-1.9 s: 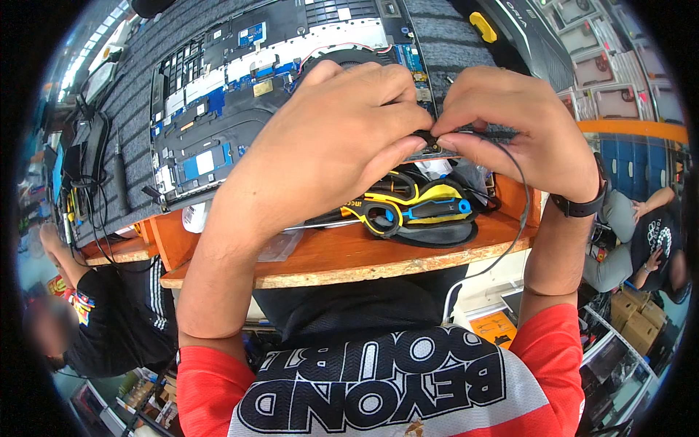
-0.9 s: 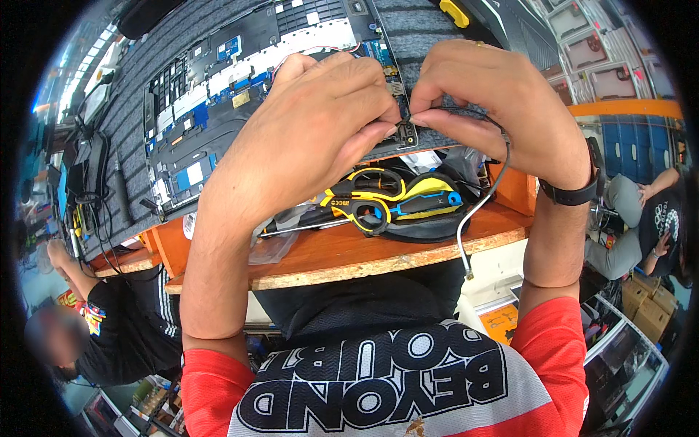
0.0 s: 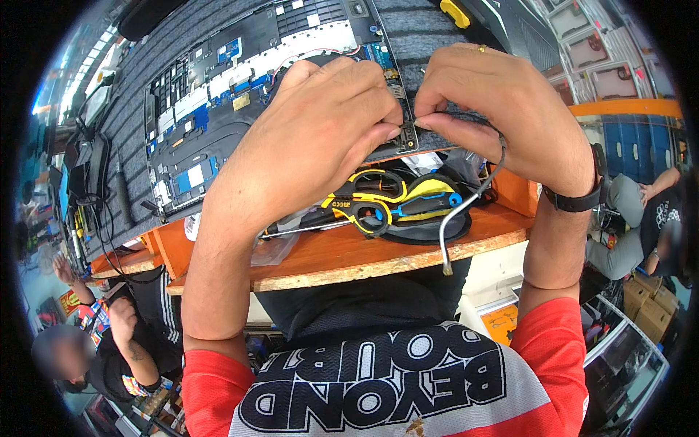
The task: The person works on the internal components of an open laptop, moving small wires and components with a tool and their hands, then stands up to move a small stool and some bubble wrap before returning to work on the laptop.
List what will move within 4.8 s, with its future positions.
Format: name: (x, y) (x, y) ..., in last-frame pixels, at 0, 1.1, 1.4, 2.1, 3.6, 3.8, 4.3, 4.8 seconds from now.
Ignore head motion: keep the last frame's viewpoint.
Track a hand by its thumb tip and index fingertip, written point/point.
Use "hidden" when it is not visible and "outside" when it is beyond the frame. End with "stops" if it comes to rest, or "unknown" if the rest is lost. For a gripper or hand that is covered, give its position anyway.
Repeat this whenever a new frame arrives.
thin black and white antenna cable: (502, 142) (491, 164) (499, 163) (503, 153) (449, 110) (471, 117) (427, 112) (395, 106)
left hand: (383, 135)/(384, 122) (388, 130)/(386, 119) (397, 128)/(391, 118) (399, 126)/(390, 115) (412, 135)/(401, 120) (410, 134)/(398, 120) (367, 91)/(367, 77) (366, 90)/(365, 76)
right hand: (434, 125)/(436, 105) (411, 130)/(420, 116) (411, 135)/(420, 124) (415, 132)/(423, 123) (448, 90)/(452, 83) (420, 121)/(440, 116) (419, 124)/(428, 111) (426, 131)/(417, 116)

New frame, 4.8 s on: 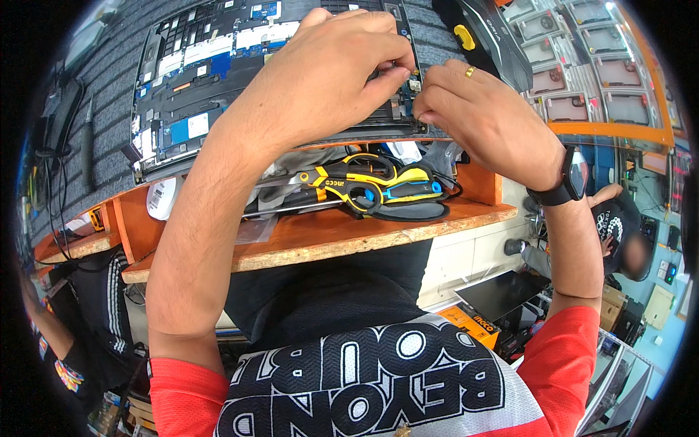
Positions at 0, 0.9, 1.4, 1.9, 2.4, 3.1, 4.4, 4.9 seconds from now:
thin black and white antenna cable: (416, 96) (413, 91) (460, 76) (449, 70) (439, 79) (423, 75) (443, 100) (447, 107)
left hand: (398, 78)/(398, 66) (400, 71)/(390, 68) (398, 96)/(396, 83) (407, 104)/(394, 88) (395, 84)/(386, 71) (352, 145)/(400, 118) (355, 144)/(403, 115) (329, 100)/(375, 76)
right hand: (434, 122)/(431, 108) (427, 115)/(422, 99) (442, 85)/(432, 75) (472, 37)/(447, 32) (425, 78)/(424, 65) (416, 86)/(421, 69) (421, 97)/(423, 84) (410, 90)/(416, 82)

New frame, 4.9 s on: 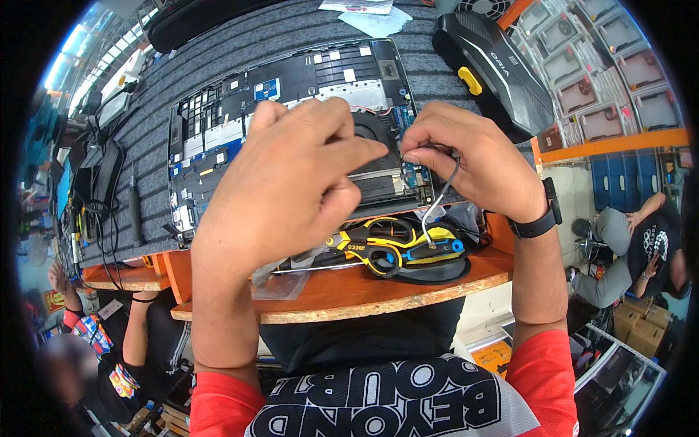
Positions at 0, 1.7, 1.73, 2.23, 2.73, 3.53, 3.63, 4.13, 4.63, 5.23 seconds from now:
thin black and white antenna cable: (454, 169) (425, 153) (424, 154) (414, 148) (409, 156) (418, 170) (400, 176) (469, 174) (448, 210) (453, 157)
left hand: (330, 184)/(374, 153) (359, 197)/(404, 163) (360, 196)/(404, 163) (364, 196)/(400, 162) (337, 171)/(372, 139) (345, 174)/(374, 146) (345, 173)/(374, 146) (346, 173)/(375, 145) (351, 183)/(386, 155) (368, 195)/(401, 162)
right hand: (415, 157)/(419, 147) (427, 148)/(424, 134) (427, 148)/(425, 135) (419, 146)/(420, 134) (423, 146)/(424, 136) (425, 155)/(426, 143) (420, 153)/(422, 139) (435, 159)/(435, 147) (441, 157)/(427, 143) (425, 147)/(429, 134)

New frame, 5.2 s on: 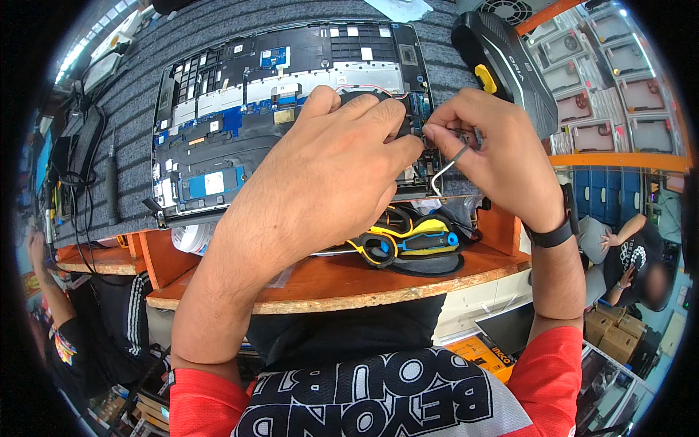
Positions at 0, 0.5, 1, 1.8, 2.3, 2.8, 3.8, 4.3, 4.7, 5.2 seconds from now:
thin black and white antenna cable: (463, 151) (483, 147) (472, 138) (448, 143) (450, 139) (477, 123) (453, 99) (428, 92) (413, 91) (380, 90)
left hand: (373, 179)/(412, 149) (355, 145)/(397, 117) (356, 154)/(396, 132) (359, 160)/(394, 139) (368, 197)/(399, 175) (370, 197)/(404, 173) (343, 128)/(373, 104) (340, 128)/(370, 104) (337, 121)/(369, 95) (377, 105)/(374, 83)
right hand: (436, 137)/(441, 124) (434, 134)/(439, 126) (436, 127)/(440, 122) (429, 125)/(431, 120) (423, 127)/(429, 119) (435, 126)/(439, 116) (421, 109)/(420, 93) (421, 101)/(423, 86) (411, 92)/(412, 79) (410, 87)/(413, 78)

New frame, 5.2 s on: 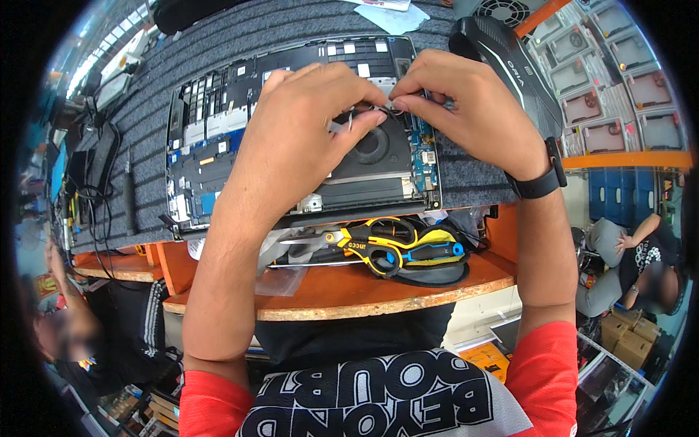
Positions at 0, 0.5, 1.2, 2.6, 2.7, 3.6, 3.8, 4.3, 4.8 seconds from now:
thin black and white antenna cable: (377, 107) (359, 103) (376, 111) (366, 139) (366, 134) (398, 92) (398, 93) (380, 110) (379, 116)
left hand: (374, 122)/(370, 100) (360, 115)/(366, 101) (366, 110)/(368, 100) (364, 122)/(373, 112) (366, 120)/(373, 110) (383, 101)/(371, 84) (381, 105)/(370, 87) (369, 112)/(376, 100) (377, 113)/(371, 103)
right hand: (407, 102)/(410, 92) (439, 112)/(427, 101) (440, 141)/(410, 127) (438, 141)/(411, 125) (439, 141)/(411, 125) (410, 119)/(410, 100) (410, 115)/(407, 102) (428, 128)/(415, 118) (426, 131)/(417, 121)

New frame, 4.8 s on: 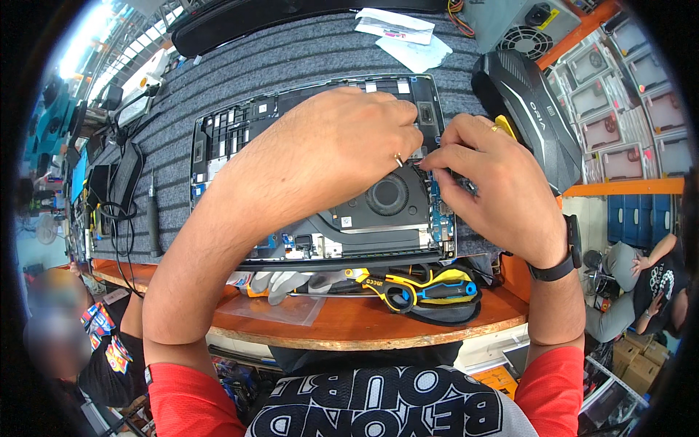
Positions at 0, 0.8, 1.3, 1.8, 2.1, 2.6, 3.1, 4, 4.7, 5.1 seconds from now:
left hand: (398, 160)/(392, 149) (374, 151)/(374, 140) (377, 151)/(372, 139) (387, 144)/(380, 134) (381, 144)/(372, 137) (384, 148)/(383, 136) (383, 139)/(377, 133) (377, 151)/(378, 149) (371, 160)/(375, 152) (373, 156)/(374, 151)
right hand: (445, 178)/(437, 167) (440, 183)/(434, 176) (445, 183)/(430, 169) (440, 183)/(435, 174) (436, 186)/(435, 176) (435, 186)/(435, 176) (435, 186)/(434, 176) (437, 188)/(428, 169) (429, 194)/(414, 170) (422, 191)/(411, 165)

